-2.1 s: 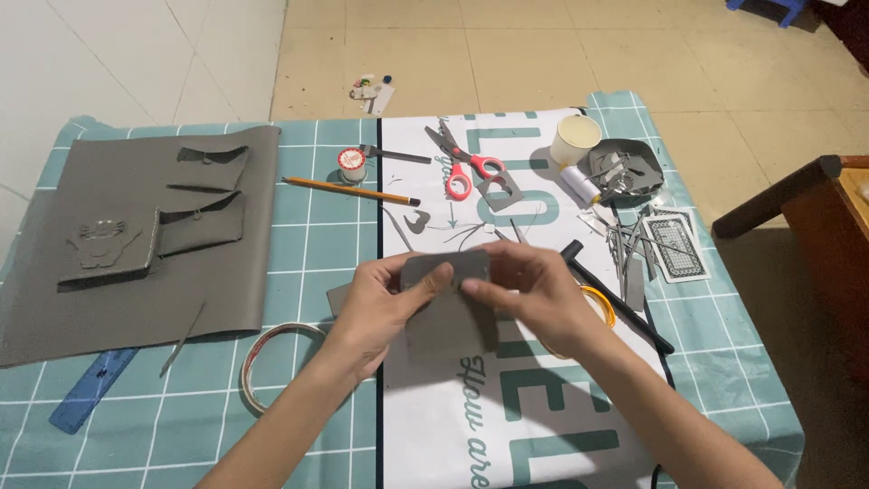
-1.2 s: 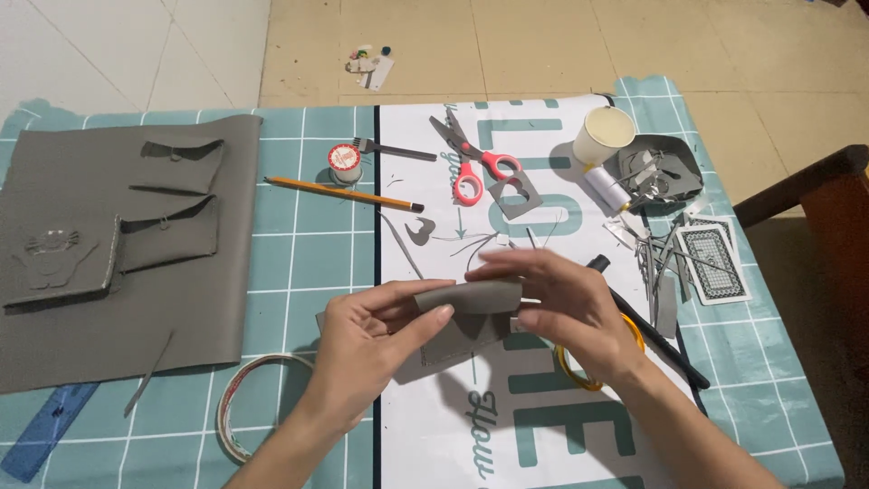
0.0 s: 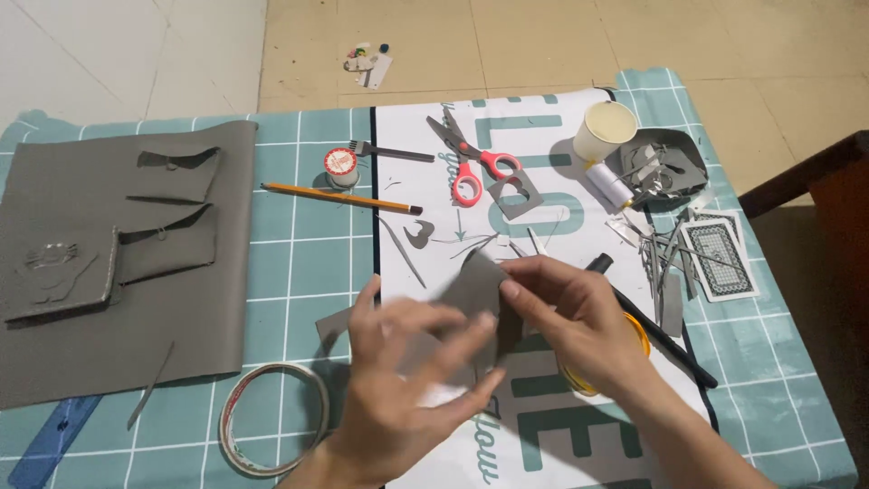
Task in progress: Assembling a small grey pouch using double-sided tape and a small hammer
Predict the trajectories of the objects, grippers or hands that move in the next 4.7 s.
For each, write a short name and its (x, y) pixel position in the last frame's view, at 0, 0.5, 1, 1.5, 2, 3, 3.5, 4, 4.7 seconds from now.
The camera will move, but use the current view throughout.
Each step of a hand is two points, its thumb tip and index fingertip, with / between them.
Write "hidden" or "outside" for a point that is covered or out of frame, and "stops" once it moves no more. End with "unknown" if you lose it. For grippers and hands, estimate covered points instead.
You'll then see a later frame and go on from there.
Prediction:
small grey stitched pouch with flap: (472, 310) (469, 304) (466, 305) (471, 309) (473, 317) (476, 331) (467, 332) (469, 347) (461, 357)
left hand: (499, 364)/(485, 323) (440, 308)/(429, 281) (444, 310)/(430, 266) (442, 313)/(435, 282) (442, 314)/(440, 296) (454, 325)/(456, 304) (462, 323)/(458, 302) (468, 334)/(468, 321) (482, 371)/(477, 344)
right hand: (506, 291)/(487, 277) (491, 328)/(501, 246) (492, 307)/(495, 258) (504, 283)/(502, 262) (506, 281)/(501, 274) (503, 300)/(497, 293) (494, 302)/(489, 295) (482, 328)/(480, 315) (494, 315)/(482, 317)

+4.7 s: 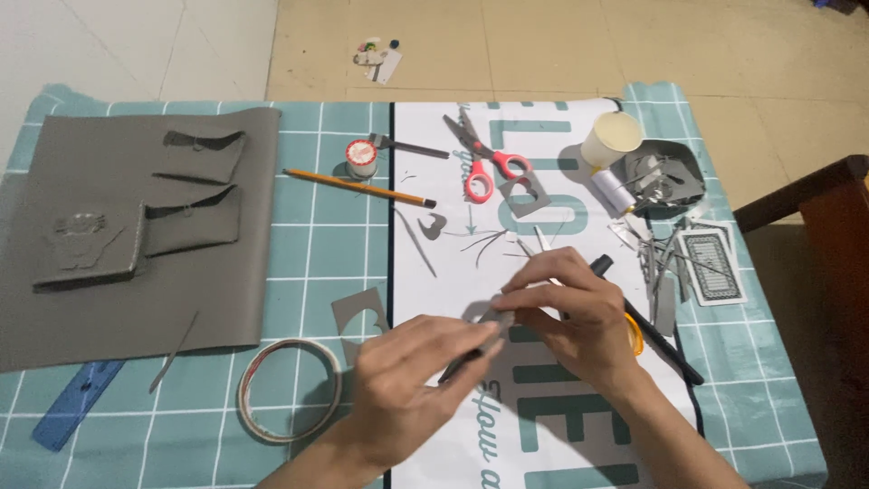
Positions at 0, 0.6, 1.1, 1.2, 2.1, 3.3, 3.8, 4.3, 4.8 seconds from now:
small grey stitched pouch with flap: (478, 340) (508, 386) (492, 356) (485, 342) (484, 322) (498, 329) (484, 338) (482, 334) (482, 328)
left hand: (498, 352)/(496, 326) (445, 375)/(512, 335) (465, 339)/(486, 308) (462, 335)/(476, 298) (458, 318)/(473, 283) (436, 304)/(472, 286) (464, 316)/(472, 315) (460, 313)/(469, 311) (471, 307)/(479, 298)
right hand: (508, 303)/(497, 305) (519, 340)/(509, 344) (520, 342)/(482, 298) (533, 330)/(482, 280) (538, 292)/(530, 276) (554, 303)/(518, 297) (541, 316)/(508, 280) (501, 312)/(494, 299) (512, 299)/(503, 287)

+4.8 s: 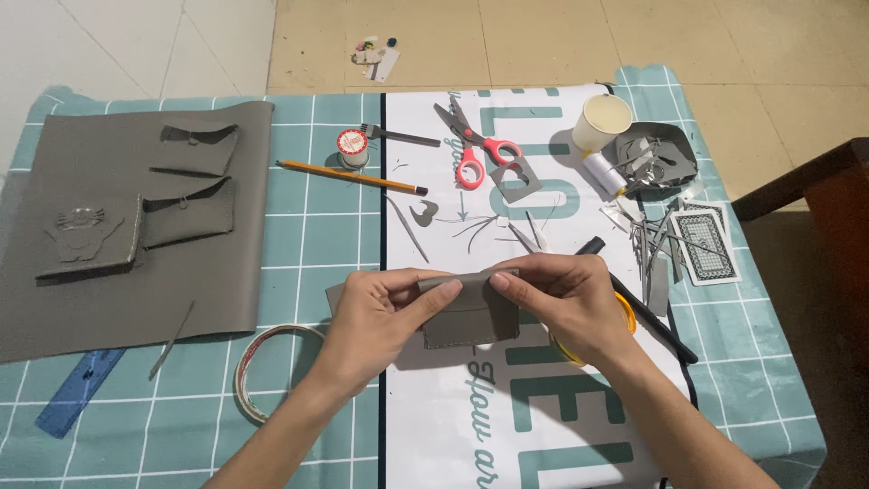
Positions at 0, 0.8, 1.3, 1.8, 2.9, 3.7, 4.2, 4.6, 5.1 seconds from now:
small grey stitched pouch with flap: (470, 310) (475, 324) (470, 302) (465, 303) (722, 420) (471, 284) (482, 301) (474, 304) (459, 311)
left hand: (456, 288)/(465, 280) (470, 299)/(470, 296) (462, 309)/(471, 289) (499, 334)/(489, 361) (494, 353)/(493, 356) (454, 291)/(454, 277) (451, 284)/(445, 276) (445, 274)/(441, 286) (310, 210)/(333, 212)
right hand: (499, 281)/(491, 270) (490, 292)/(486, 279) (489, 299)/(480, 271) (501, 320)/(509, 335) (704, 354)/(697, 354) (531, 280)/(503, 227) (514, 262)/(507, 279) (505, 278)/(501, 269) (498, 287)/(496, 265)

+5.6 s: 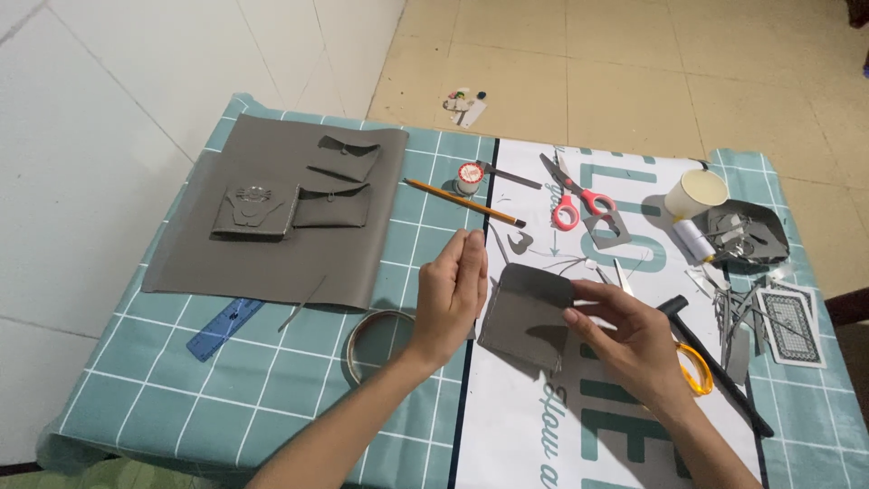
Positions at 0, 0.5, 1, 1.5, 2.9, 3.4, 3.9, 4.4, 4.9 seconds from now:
left hand: (478, 243)/(481, 279) (448, 222)/(468, 293) (423, 367)/(417, 331) (426, 370)/(424, 347) (311, 371)/(321, 347) (299, 375)/(299, 359) (364, 380)/(360, 371) (376, 393)/(372, 385) (383, 398)/(382, 386)
right hand: (569, 322)/(571, 288) (621, 287)/(618, 272) (624, 287)/(626, 271) (678, 290)/(680, 282) (810, 299)/(810, 298) (757, 306)/(755, 293) (691, 291)/(693, 280) (606, 278)/(612, 278) (613, 275)/(609, 276)

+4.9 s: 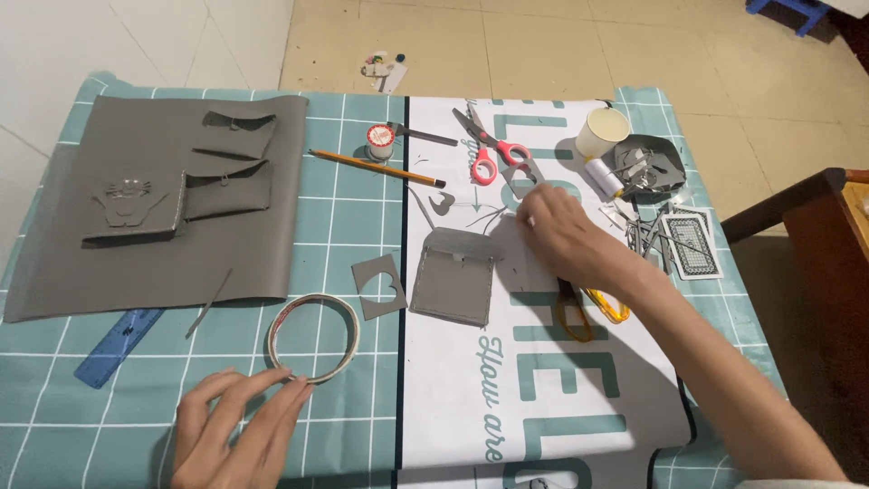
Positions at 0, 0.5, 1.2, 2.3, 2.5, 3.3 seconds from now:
thin sewing needle with thread: hidden (597, 194) (561, 193) (517, 237) (510, 238) (471, 245)
left hand: (305, 392)/(299, 380) (487, 260)/(471, 204) (521, 261)/(538, 278) (519, 248)/(522, 229) (517, 243)/(508, 231) (464, 218)/(463, 214)
right hand: (529, 226)/(526, 228) (610, 179)/(598, 186) (570, 184)/(556, 170) (523, 225)/(516, 195) (510, 227)/(510, 203) (479, 266)/(472, 264)

